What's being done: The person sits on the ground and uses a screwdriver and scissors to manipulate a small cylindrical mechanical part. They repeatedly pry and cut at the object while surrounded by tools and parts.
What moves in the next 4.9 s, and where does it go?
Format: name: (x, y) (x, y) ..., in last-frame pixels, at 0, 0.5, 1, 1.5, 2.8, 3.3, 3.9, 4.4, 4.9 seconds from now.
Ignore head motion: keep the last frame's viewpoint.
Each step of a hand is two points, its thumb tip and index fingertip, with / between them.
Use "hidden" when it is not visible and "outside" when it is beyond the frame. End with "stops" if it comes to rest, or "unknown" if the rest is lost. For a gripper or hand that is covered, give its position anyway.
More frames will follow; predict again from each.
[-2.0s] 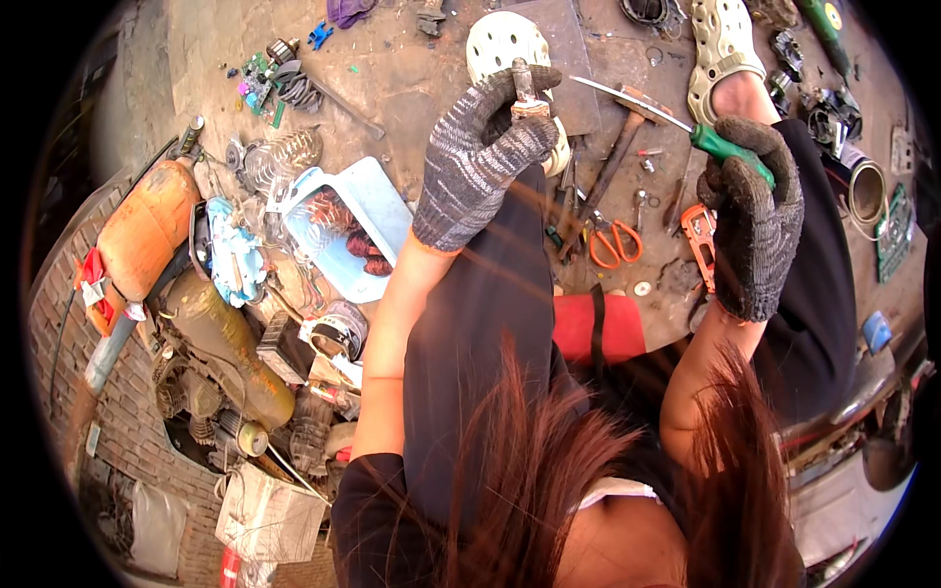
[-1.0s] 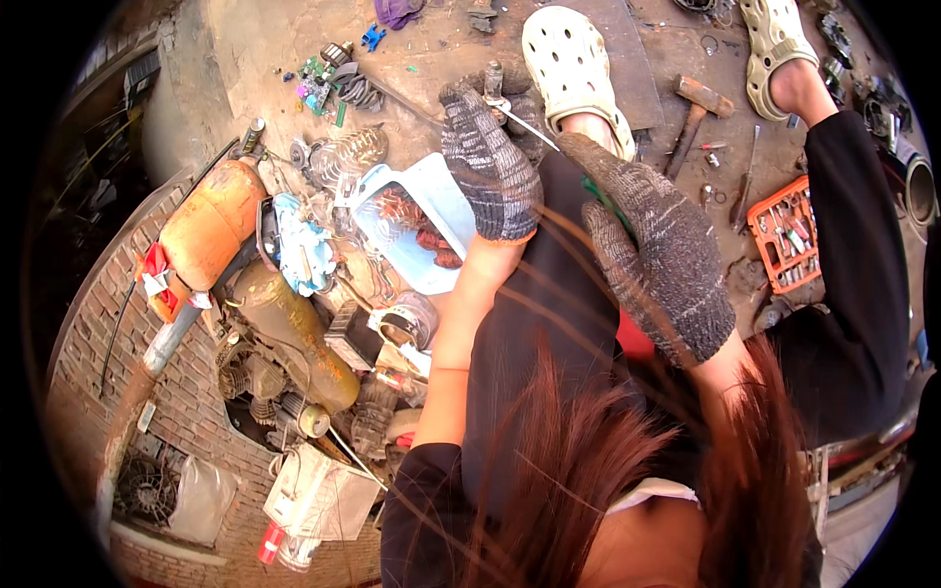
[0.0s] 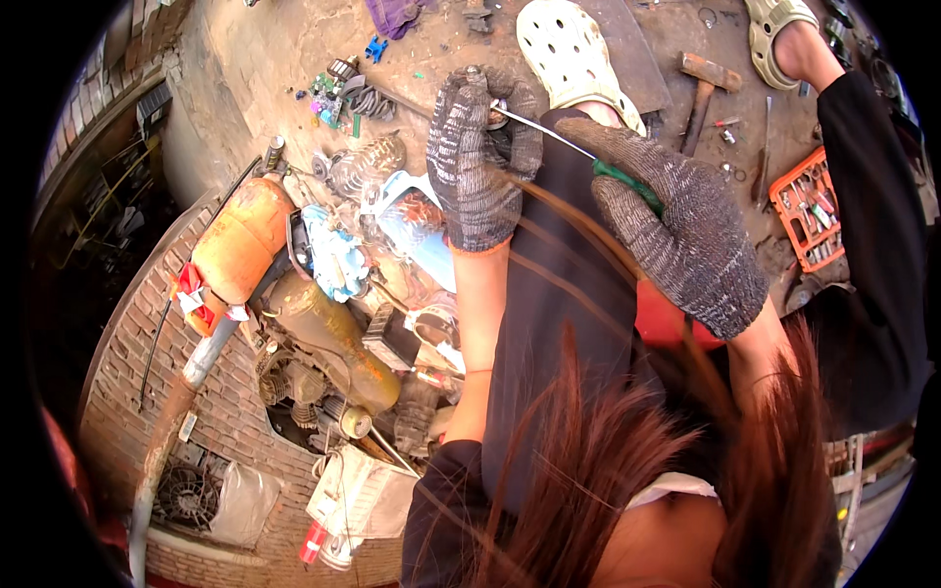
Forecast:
small cylindrical metal part: (496, 112) (486, 110) (502, 109) (504, 101) (568, 86) (569, 95) (526, 91) (519, 93) (503, 112)
green-handled screwdriver: (594, 160) (523, 149) (598, 146) (601, 152) (561, 16) (600, 43) (613, 122) (617, 162) (590, 145)
left hand: (463, 99)/(482, 81) (451, 98)/(483, 94) (470, 84)/(503, 74) (480, 79)/(516, 88) (531, 68)/(533, 53) (547, 79)/(554, 56) (497, 65)/(540, 45) (467, 62)/(557, 52) (461, 75)/(539, 68)
right hand: (616, 196)/(603, 150) (567, 212)/(549, 157) (626, 169)/(612, 127) (623, 178)/(613, 135) (609, 58)/(600, 66) (594, 43)/(603, 25) (624, 152)/(622, 125) (652, 189)/(641, 149) (657, 176)/(631, 132)

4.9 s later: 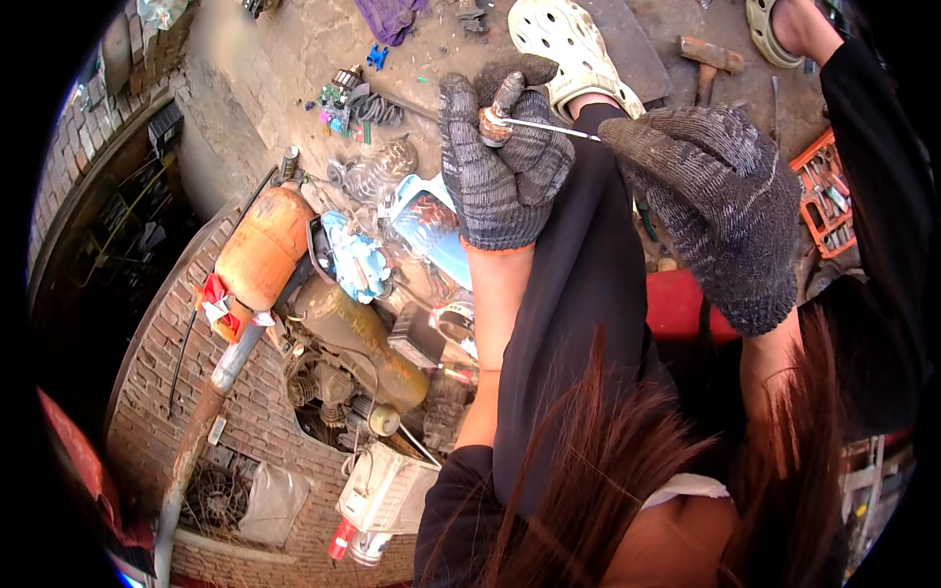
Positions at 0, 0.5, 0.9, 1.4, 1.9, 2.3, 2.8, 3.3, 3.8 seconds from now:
small cylindrical metal part: (500, 112) hidden hidden hidden hidden (471, 145) (464, 122) (463, 103) (485, 96)
green-handled screwdriver: (594, 138) (604, 140) (580, 153) (573, 155) (593, 171) (579, 182) (526, 164) (671, 135) (766, 99)
right hand: (654, 168)/(623, 125) (645, 154)/(614, 113) (643, 158)/(615, 120) (641, 159)/(617, 123) (634, 195)/(609, 154) (612, 197)/(587, 171) (569, 216)/(545, 180) (677, 157)/(683, 135) (716, 202)/(727, 191)

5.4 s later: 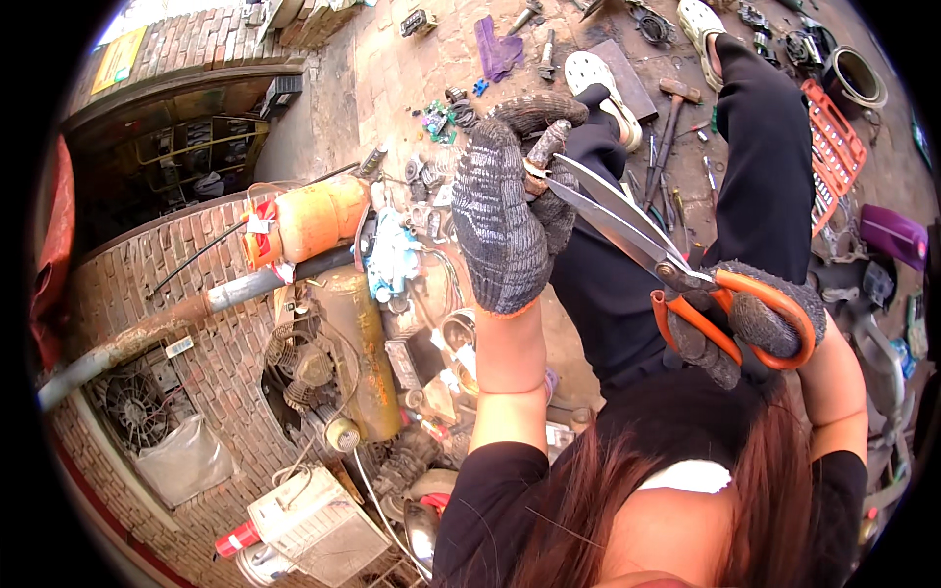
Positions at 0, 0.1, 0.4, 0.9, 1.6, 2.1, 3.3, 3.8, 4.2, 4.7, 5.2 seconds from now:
small cylindrical metal part: (541, 159) (545, 151) (553, 141) (541, 135) (574, 111) hidden (577, 151) (577, 154) (574, 161) (557, 159) (555, 172)
orange-handled scissors: (670, 273) (676, 266) (683, 239) (659, 226) (666, 164) (675, 192) (688, 211) (678, 215) (672, 227) (661, 238) (666, 228)
left hand: (476, 124)/(538, 111) (472, 127)/(536, 108) (489, 105)/(559, 100) (472, 124)/(525, 102) (554, 92)/(587, 90) (573, 98)/(583, 103) (559, 95)/(583, 128) (545, 101)/(577, 129) (529, 108)/(570, 139) (487, 163)/(559, 99) (477, 154)/(538, 108)
right hand: (710, 323)/(678, 291) (714, 328)/(667, 304) (693, 308)/(670, 274) (646, 289)/(661, 256) (659, 197)/(677, 171) (673, 225)/(688, 201) (676, 248)/(680, 228) (682, 278)/(658, 259) (683, 281)/(649, 275) (645, 293)/(654, 265) (664, 293)/(675, 237)

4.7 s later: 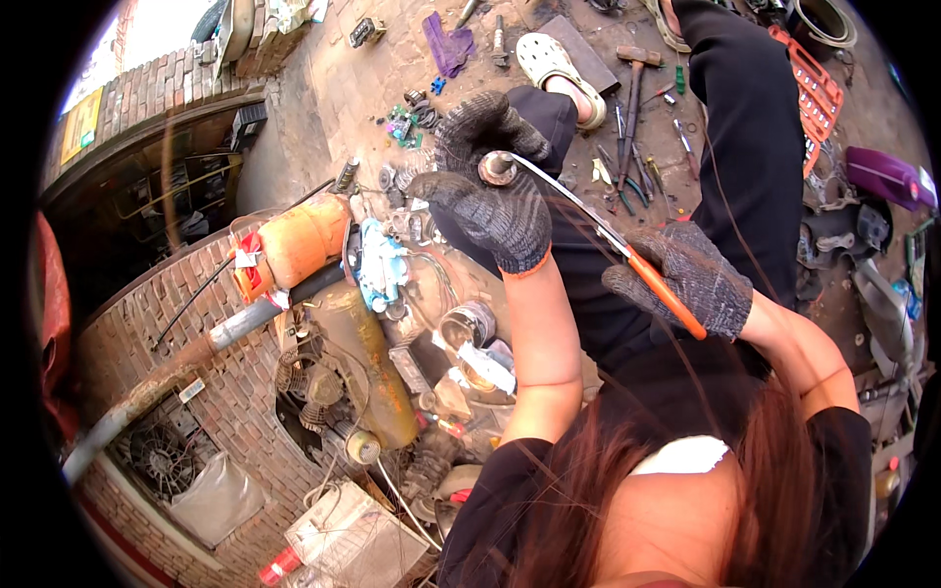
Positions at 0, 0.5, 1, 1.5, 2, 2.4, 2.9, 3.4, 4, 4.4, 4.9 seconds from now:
small cylindrical metal part: (497, 168) (497, 181) (491, 192) (497, 186) (484, 181) (493, 147) (502, 157) (517, 162) (490, 162) (492, 165) (490, 177)
left hand: (422, 189)/(491, 102) (413, 180)/(468, 117) (401, 187)/(464, 146) (412, 137)/(472, 160) (429, 143)/(472, 152) (416, 143)/(477, 116) (458, 181)/(518, 126) (419, 159)/(514, 152) (404, 169)/(478, 141) (430, 174)/(521, 141) (447, 194)/(514, 153)
right hand: (617, 284)/(624, 252) (638, 281)/(642, 221) (647, 285)/(654, 222) (632, 279)/(638, 242) (629, 298)/(608, 273) (625, 270)/(605, 253) (623, 266)/(629, 233) (610, 276)/(607, 250) (647, 292)/(631, 250) (662, 294)/(632, 271) (647, 281)/(632, 257)

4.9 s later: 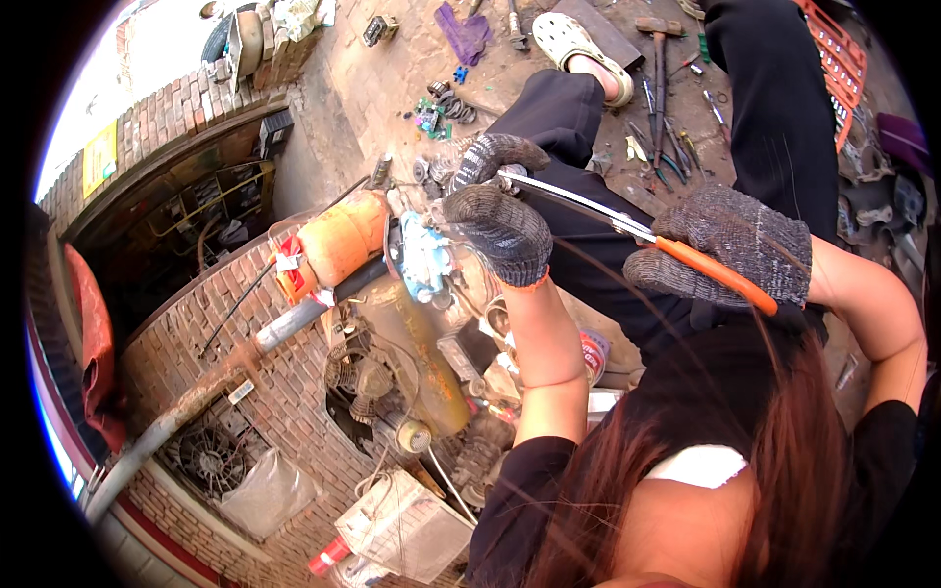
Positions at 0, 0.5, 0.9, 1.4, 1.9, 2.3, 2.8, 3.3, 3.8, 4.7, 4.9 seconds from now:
small cylindrical metal part: (507, 181) (509, 175) (522, 167) (527, 149) (510, 152) (507, 161) (511, 168) (511, 179) (533, 178) (501, 169) (500, 167)
orange-handled scissors: (628, 225) (623, 240) (620, 235) (616, 215) (636, 226) (641, 222) (640, 219) (635, 224) (624, 188) (681, 215) (665, 229)
left hand: (460, 210)/(533, 148) (449, 203)/(497, 164) (449, 163)/(517, 139) (454, 143)/(511, 107) (427, 152)/(502, 127) (417, 167)/(524, 140) (430, 168)/(529, 140) (445, 172)/(534, 156) (454, 167)/(553, 107) (413, 172)/(530, 133) (410, 176)/(536, 128)
right hand: (681, 274)/(664, 248) (634, 277)/(638, 258) (625, 272)/(631, 252) (613, 248)/(619, 226) (643, 272)/(638, 235) (672, 274)/(663, 235) (694, 273)/(667, 241) (662, 270)/(675, 255) (639, 248)/(624, 225) (703, 287)/(698, 223) (700, 283)/(691, 217)

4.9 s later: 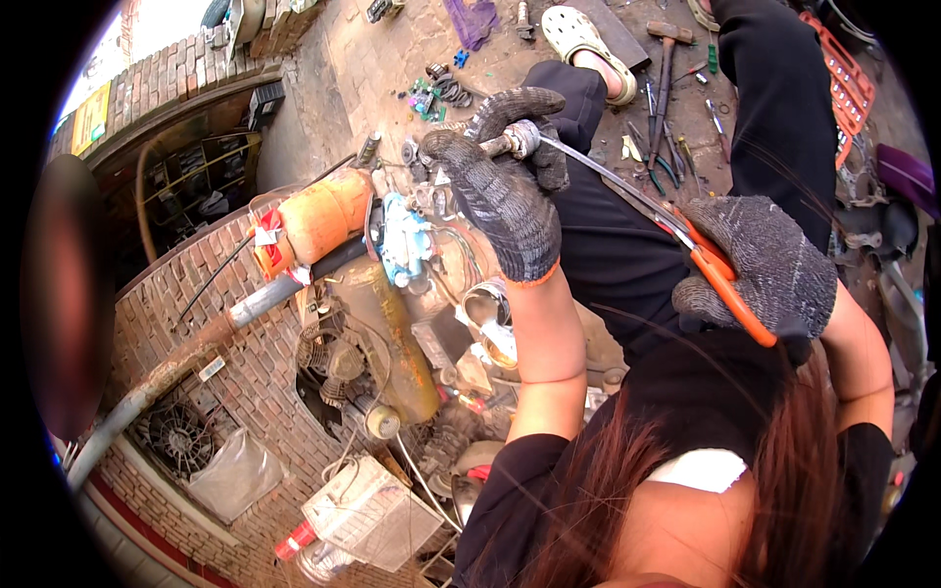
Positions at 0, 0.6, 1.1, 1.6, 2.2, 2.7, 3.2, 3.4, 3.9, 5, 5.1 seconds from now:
small cylindrical metal part: (509, 143) (520, 155) (533, 186) (538, 176) (527, 186) (527, 194) (524, 188) (512, 165) (472, 167) (501, 198) (492, 201)
orange-handled scissors: (670, 226) (660, 233) (657, 249) (660, 225) (670, 246) (673, 268) (675, 259) (671, 239) (668, 250) (673, 263) (668, 260)
left hand: (413, 142)/(550, 109) (498, 159)/(507, 84) (586, 177)/(528, 91) (623, 190)/(559, 90) (547, 180)/(547, 124) (519, 193)/(519, 133) (537, 194)/(513, 119) (502, 162)/(500, 114) (465, 181)/(478, 113) (524, 208)/(477, 124) (510, 201)/(475, 127)
right hand: (701, 284)/(697, 217) (692, 290)/(693, 219) (676, 304)/(677, 247) (664, 270)/(687, 224) (681, 304)/(676, 229) (698, 330)/(660, 285) (699, 319)/(667, 276) (687, 297)/(671, 229) (719, 297)/(682, 272) (705, 325)/(678, 296) (700, 320)/(675, 282)

